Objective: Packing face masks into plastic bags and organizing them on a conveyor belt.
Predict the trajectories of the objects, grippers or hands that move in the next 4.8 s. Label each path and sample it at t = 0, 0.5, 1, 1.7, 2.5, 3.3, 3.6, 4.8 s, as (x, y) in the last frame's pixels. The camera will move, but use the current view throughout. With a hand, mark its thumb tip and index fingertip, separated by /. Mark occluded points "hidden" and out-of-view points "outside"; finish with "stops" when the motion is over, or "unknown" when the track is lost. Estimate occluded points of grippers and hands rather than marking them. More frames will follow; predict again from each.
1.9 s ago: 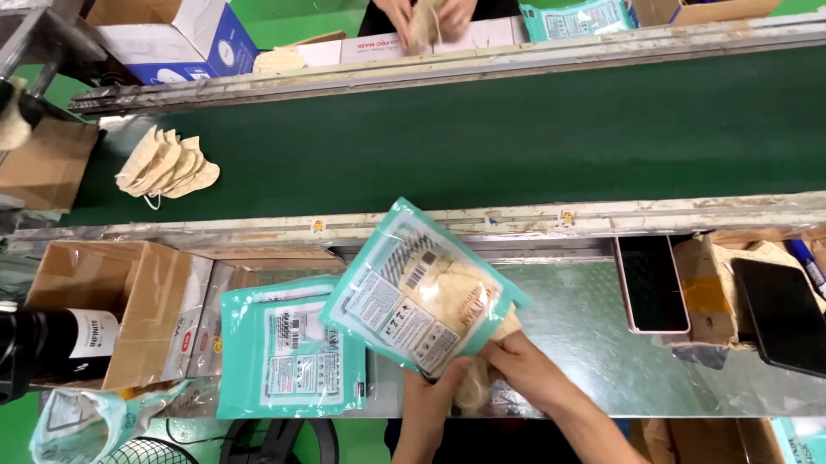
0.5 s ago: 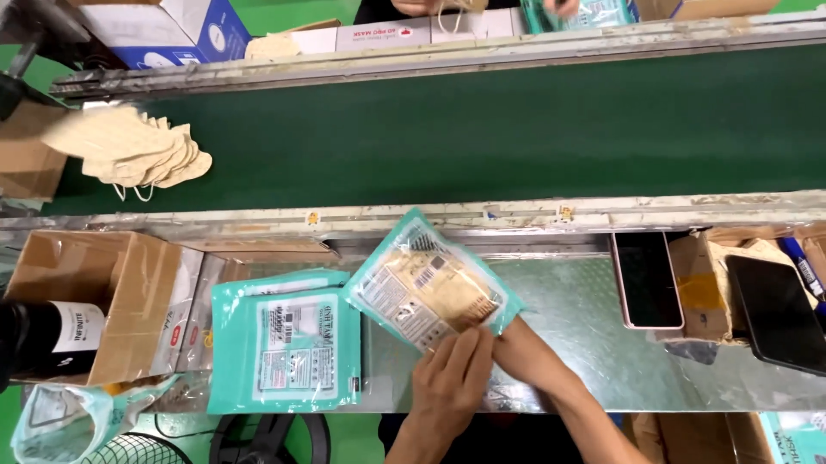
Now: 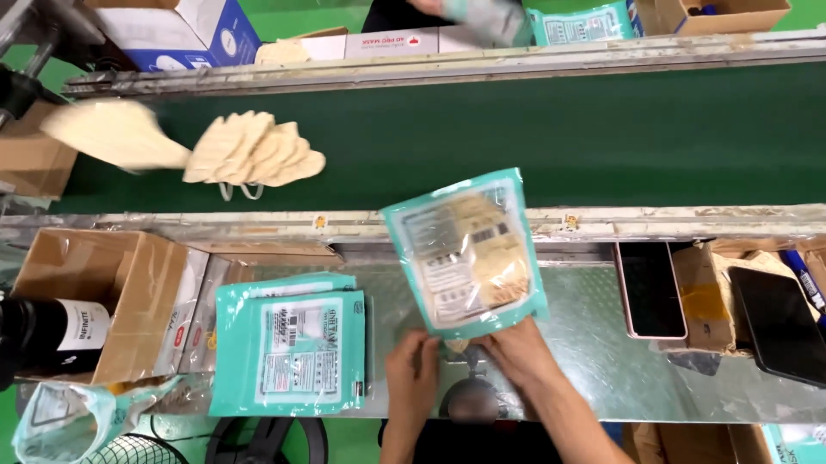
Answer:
teal plastic mask bag: (467, 258) (443, 280) (429, 307) (493, 350) (498, 357) (489, 356) (492, 351) (653, 246)
stack of beige face masks: (480, 260) (443, 271) (420, 297) (497, 358) (500, 367) (486, 366) (488, 363) (600, 253)
left hand: (435, 340)/(436, 343) (446, 346)/(438, 332) (472, 351)/(460, 332) (476, 350)/(475, 342) (482, 354)/(479, 349) (451, 353)/(452, 356) (432, 351)/(437, 351) (433, 302)/(437, 286)
right hand: (481, 313)/(476, 295) (453, 325)/(453, 286) (469, 320)/(470, 300) (523, 353)/(517, 329) (502, 359)/(506, 345) (534, 350)/(535, 329) (550, 350)/(550, 331) (737, 277)/(728, 246)

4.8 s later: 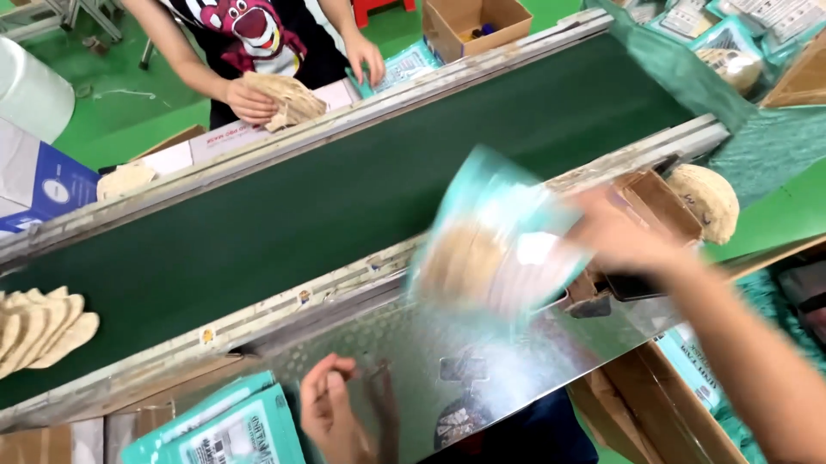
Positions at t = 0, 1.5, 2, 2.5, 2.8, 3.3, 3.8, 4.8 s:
stack of beige face masks: (39, 329) (39, 329) (84, 309) (72, 304) (221, 434) (394, 388) (401, 396) (380, 378)
left hand: (335, 376)/(333, 358) outside outside/(241, 463) outside outside (392, 424)/(371, 413) (418, 427)/(370, 385) (406, 403)/(350, 371)
right hand: (559, 244)/(547, 221) (188, 285)/(187, 265) (113, 293)/(161, 224) (138, 281)/(131, 241) (333, 353)/(300, 330) (434, 405)/(388, 318) (454, 447)/(408, 342) (428, 388)/(380, 327)

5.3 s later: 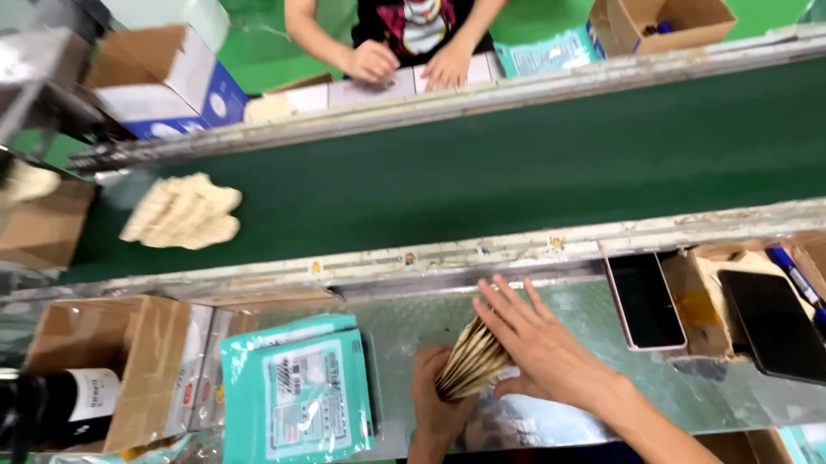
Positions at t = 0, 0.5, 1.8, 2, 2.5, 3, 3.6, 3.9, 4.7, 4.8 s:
stack of beige face masks: (475, 357) (473, 343) (481, 367) (482, 360) (493, 360) (487, 362) (488, 364) (491, 374) (485, 319) (482, 321)
left hand: (480, 381)/(450, 354) (473, 357)/(458, 334) (490, 390)/(460, 346) (484, 384)/(463, 347) (492, 383)/(469, 346) (487, 381)/(465, 349) (491, 381)/(476, 357) (489, 388)/(478, 365) (469, 333)/(452, 317) (474, 333)/(459, 317)
right hand: (498, 395)/(476, 297) (485, 375)/(480, 279) (512, 374)/(497, 339) (507, 388)/(488, 326) (506, 411)/(503, 308) (509, 415)/(500, 311) (490, 430)/(489, 316) (497, 411)/(483, 313) (490, 339)/(489, 307) (489, 347)/(488, 315)

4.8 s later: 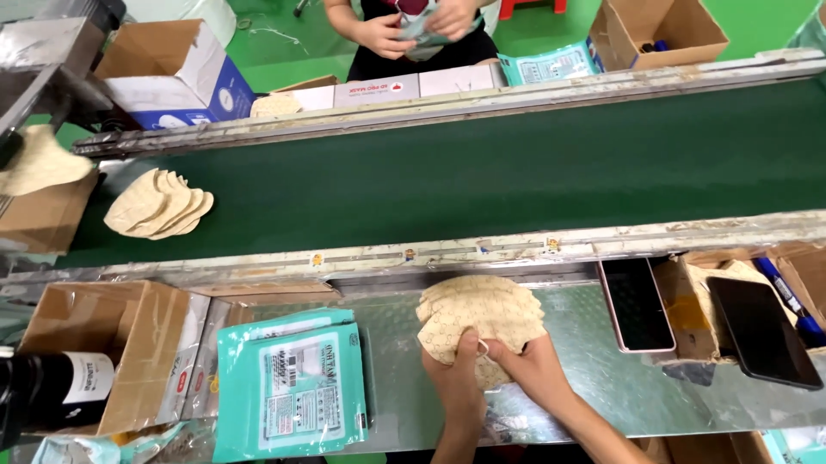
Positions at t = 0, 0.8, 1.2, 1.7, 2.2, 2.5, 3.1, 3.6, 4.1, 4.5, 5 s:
stack of beige face masks: (480, 322) (467, 345) (447, 353) (476, 331) (584, 142) (575, 206) (437, 376) (454, 372) (460, 379) (461, 386) (464, 387)
teal plastic mask bag: (292, 391) (292, 391) (292, 391) (292, 391) (302, 376) (299, 364) (361, 366) (376, 369) (392, 353) (404, 358) (406, 355)
left hand: (472, 335)/(457, 319) (459, 358)/(436, 342) (440, 356)/(422, 348) (347, 381)/(328, 373) (348, 392)/(328, 381) (339, 376)/(327, 367) (393, 381)/(388, 359) (419, 389)/(403, 361) (439, 387)/(425, 359) (438, 388)/(424, 361) (432, 391)/(429, 368)
right hand: (486, 348)/(486, 317) (483, 365)/(493, 310) (463, 386)/(457, 348) (470, 347)/(472, 311) (585, 147)/(577, 128) (570, 218)/(570, 196) (455, 392)/(438, 347) (456, 378)/(451, 352) (470, 388)/(461, 356) (468, 399)/(457, 362) (473, 407)/(460, 361)

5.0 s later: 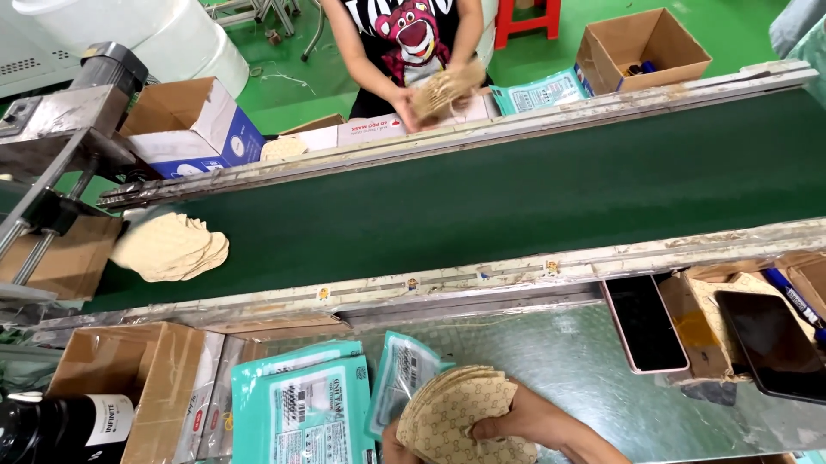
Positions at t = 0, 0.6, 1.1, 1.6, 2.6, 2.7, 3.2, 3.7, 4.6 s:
stack of beige face masks: (465, 415) (493, 392) (498, 414) (502, 421) (483, 413) (481, 411) (479, 410) (463, 388) (468, 314)
teal plastic mask bag: (408, 384) (403, 368) (409, 356) (413, 353) (393, 353) (397, 363) (392, 356) (401, 336) (442, 310)
left hand: (435, 421)/(432, 396) (423, 387)/(416, 378) (458, 386)/(450, 369) (460, 390)/(452, 375) (458, 392)/(456, 370) (460, 393)/(457, 369) (457, 376)/(446, 357) (476, 399)/(461, 381) (444, 398)/(455, 405)
right hand: (474, 436)/(460, 388) (495, 403)/(489, 385) (484, 416)/(483, 396) (484, 426)/(485, 408) (473, 404)/(460, 385) (470, 403)/(458, 387) (467, 407)/(460, 397) (480, 405)/(459, 384) (476, 375)/(465, 353)

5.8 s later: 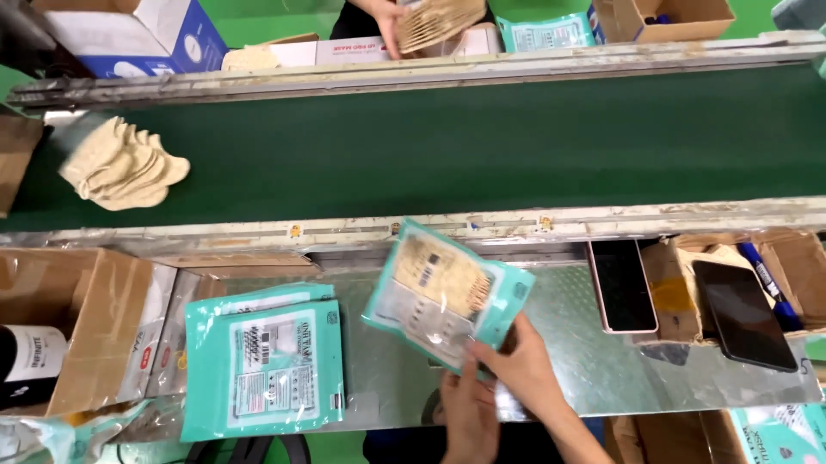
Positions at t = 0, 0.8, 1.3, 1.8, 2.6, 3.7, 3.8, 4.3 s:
stack of beige face masks: (440, 280) (494, 348) (492, 354) (500, 366) (494, 376) (467, 356) (451, 349) (439, 350)
teal plastic mask bag: (445, 296) (493, 340) (495, 343) (497, 354) (509, 370) (481, 345) (473, 322) (442, 316)
left hand: (466, 353)/(468, 340) (473, 339)/(476, 329) (468, 344)/(469, 336) (483, 347)/(480, 335) (465, 352)/(466, 341) (405, 317)/(422, 315) (390, 309)/(411, 298) (391, 323)/(393, 308)
right hand: (483, 339)/(493, 303) (518, 342)/(506, 325) (512, 350)/(502, 330) (506, 347)/(502, 329) (541, 354)/(536, 331) (553, 323)/(542, 292) (533, 338)/(511, 282) (512, 333)/(492, 298)

